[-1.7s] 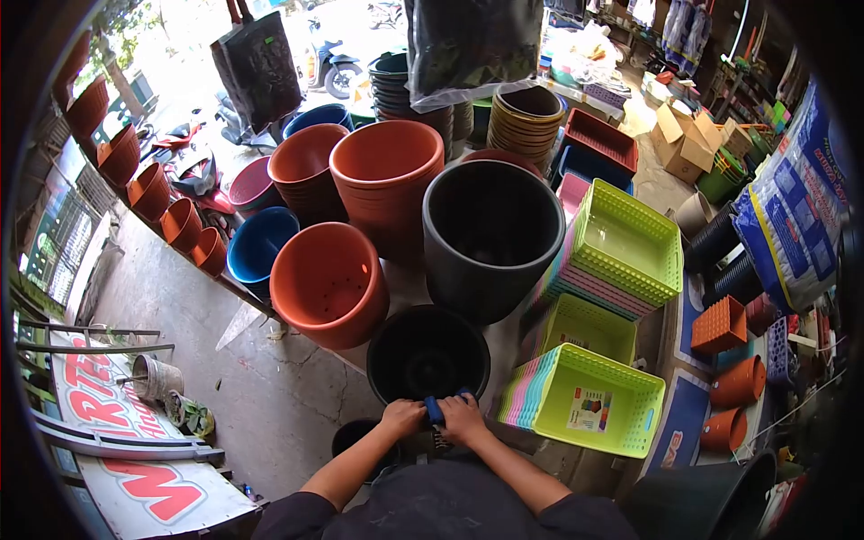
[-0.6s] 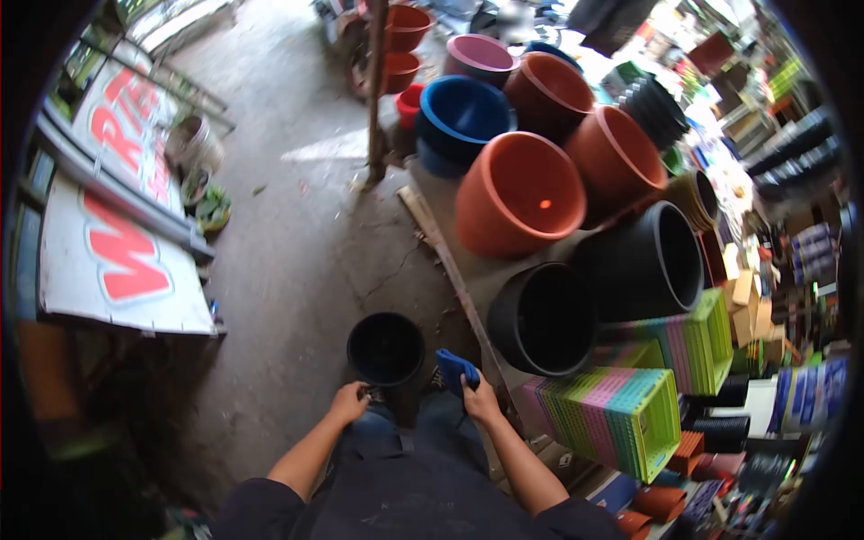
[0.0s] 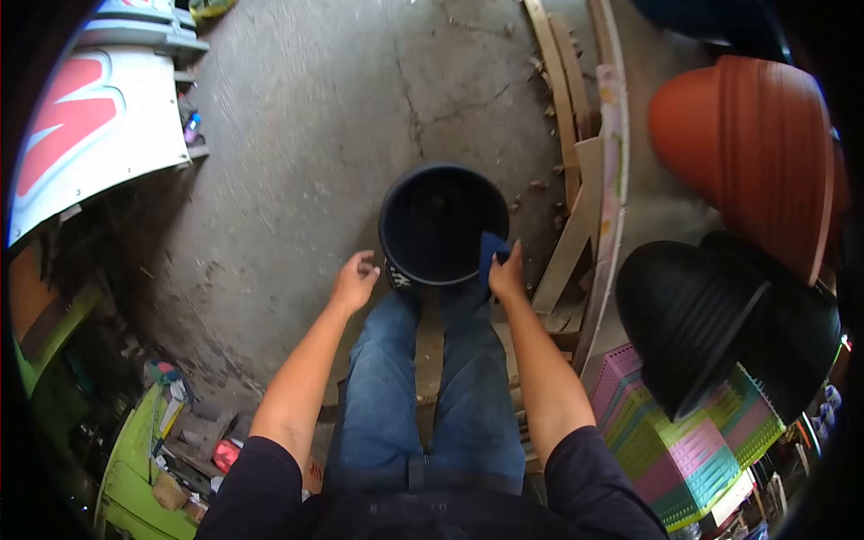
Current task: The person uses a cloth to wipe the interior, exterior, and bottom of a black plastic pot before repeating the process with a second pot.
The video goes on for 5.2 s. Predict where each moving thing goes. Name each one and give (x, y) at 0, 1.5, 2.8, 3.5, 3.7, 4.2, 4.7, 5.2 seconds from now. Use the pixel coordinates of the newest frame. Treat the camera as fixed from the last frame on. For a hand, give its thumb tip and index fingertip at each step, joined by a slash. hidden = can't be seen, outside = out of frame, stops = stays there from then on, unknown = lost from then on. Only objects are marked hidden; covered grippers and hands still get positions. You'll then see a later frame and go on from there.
blue cloth: (491, 256) (483, 276) outside hidden hidden hidden hidden hidden
black plastic pot: (443, 225) (448, 234) outside hidden hidden hidden hidden hidden
left hand: (377, 272)/(368, 254) (394, 235)/(380, 234) outside unknown
right hand: (494, 255)/(518, 241) (493, 259)/(509, 258) outside/(696, 507) (424, 470)/(454, 422) outside/(523, 495) (624, 481)/(657, 433) outside/(647, 501) unknown

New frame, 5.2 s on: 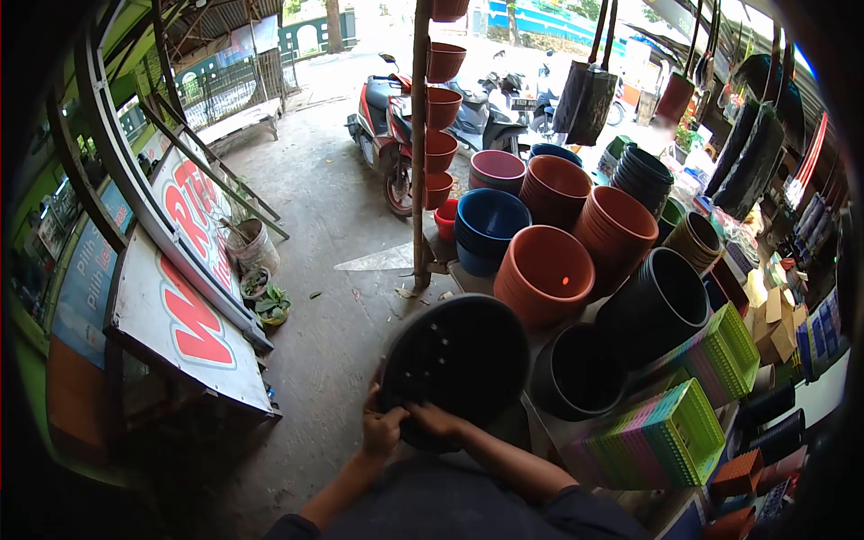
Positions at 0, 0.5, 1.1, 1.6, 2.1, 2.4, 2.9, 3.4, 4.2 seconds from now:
blue cloth: hidden hidden (422, 392) (485, 376) (511, 348) (436, 317) (414, 442) (472, 393) (401, 418)
black plastic pot: (454, 370) (447, 383) (450, 379) (436, 380) (422, 379) (429, 397) (399, 383) (413, 383) (421, 378)
left hand: (401, 412)/(396, 382) (399, 412)/(403, 382) (410, 400)/(408, 393) (396, 405)/(393, 392) (373, 403)/(369, 389) (382, 410)/(381, 395) (348, 409)/(338, 387) (419, 449)/(410, 421) (384, 400)/(393, 397)
right hand: (403, 397)/(402, 389) (464, 355)/(454, 343) (409, 394)/(396, 405) (516, 365)/(483, 357) (507, 351)/(503, 352) (424, 347)/(438, 306) (432, 467)/(406, 438) (482, 406)/(471, 401) (407, 456)/(385, 428)

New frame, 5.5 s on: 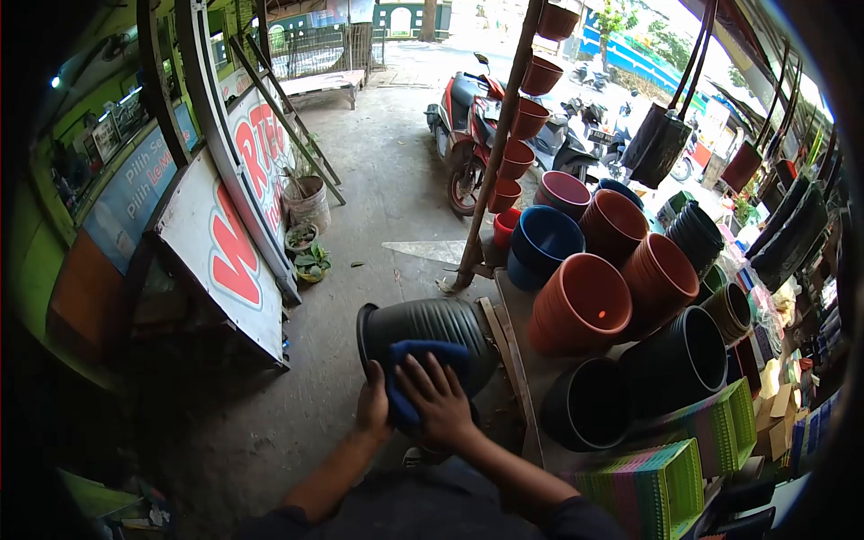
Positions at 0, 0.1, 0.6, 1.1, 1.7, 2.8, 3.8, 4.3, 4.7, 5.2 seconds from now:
blue cloth: (421, 370) (429, 355) (538, 347) (479, 356) (522, 362) (651, 403) (604, 442) (575, 398) (501, 407) (474, 432)
black plastic pot: (427, 351) (434, 358) (442, 375) (441, 373) (445, 381) (612, 373) (591, 408) stops
left hand: (372, 365)/(399, 361) (389, 372)/(404, 369) (393, 379)/(407, 372) (430, 383)/(433, 379) (423, 389)/(424, 372) (594, 416)/(596, 410) (574, 431)/(575, 429) (549, 423)/(554, 416) (429, 428)/(427, 424) (400, 422)/(397, 417)
right hand: (412, 415)/(406, 370) (426, 398)/(411, 352) (530, 348)/(510, 349) (459, 390)/(476, 348) (506, 385)/(514, 366) (618, 427)/(649, 391) (580, 454)/(597, 431) (570, 415)/(577, 396) (508, 407)/(506, 407) (482, 419)/(486, 428)

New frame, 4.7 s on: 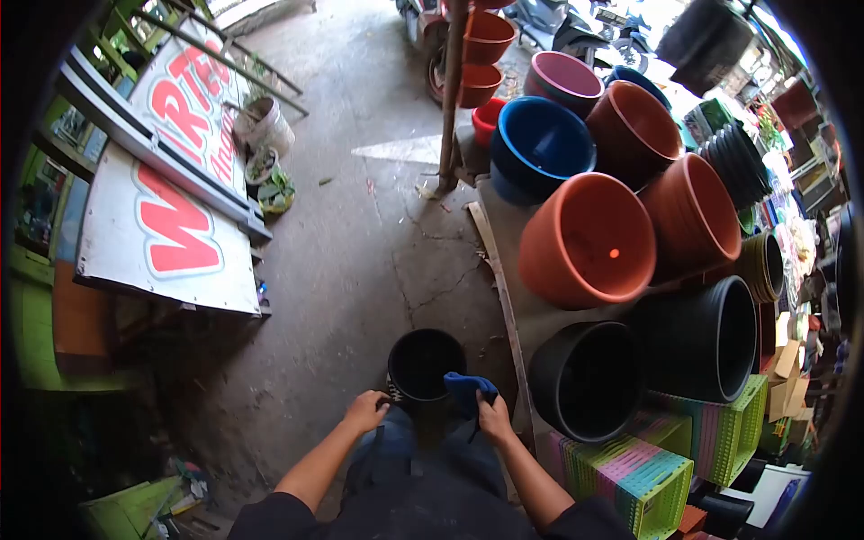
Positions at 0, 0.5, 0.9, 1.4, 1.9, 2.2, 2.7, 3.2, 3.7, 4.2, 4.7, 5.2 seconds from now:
blue cloth: (468, 391) (457, 380) (455, 365) (459, 375) (459, 377) (461, 384) (474, 369) (448, 365) (414, 368) (421, 371) (429, 375) (438, 379)
black plastic pot: (427, 364) (427, 364) (426, 361) (429, 364) (429, 363) (434, 368) (420, 351) (406, 360) (475, 406) (480, 422) (498, 417) (505, 394)
left hand: (389, 408)/(388, 400) (374, 377)/(371, 370) (392, 366)/(384, 362) (398, 362)/(389, 359) (399, 356)/(391, 358) (403, 359)/(396, 359) (387, 354)/(392, 329) (353, 383)/(348, 331) (401, 422)/(399, 385) (406, 436)/(411, 407) (419, 449)/(413, 414) (428, 425)/(428, 403)
right hand: (476, 394)/(476, 389) (465, 367)/(472, 374) (459, 356)/(469, 353) (461, 367)/(473, 364) (462, 370)/(472, 366) (464, 376)/(474, 373) (476, 361)/(479, 362) (445, 366)/(448, 367) (420, 388)/(417, 357) (497, 372)/(489, 346) (456, 361)/(438, 348) (439, 384)/(426, 377)

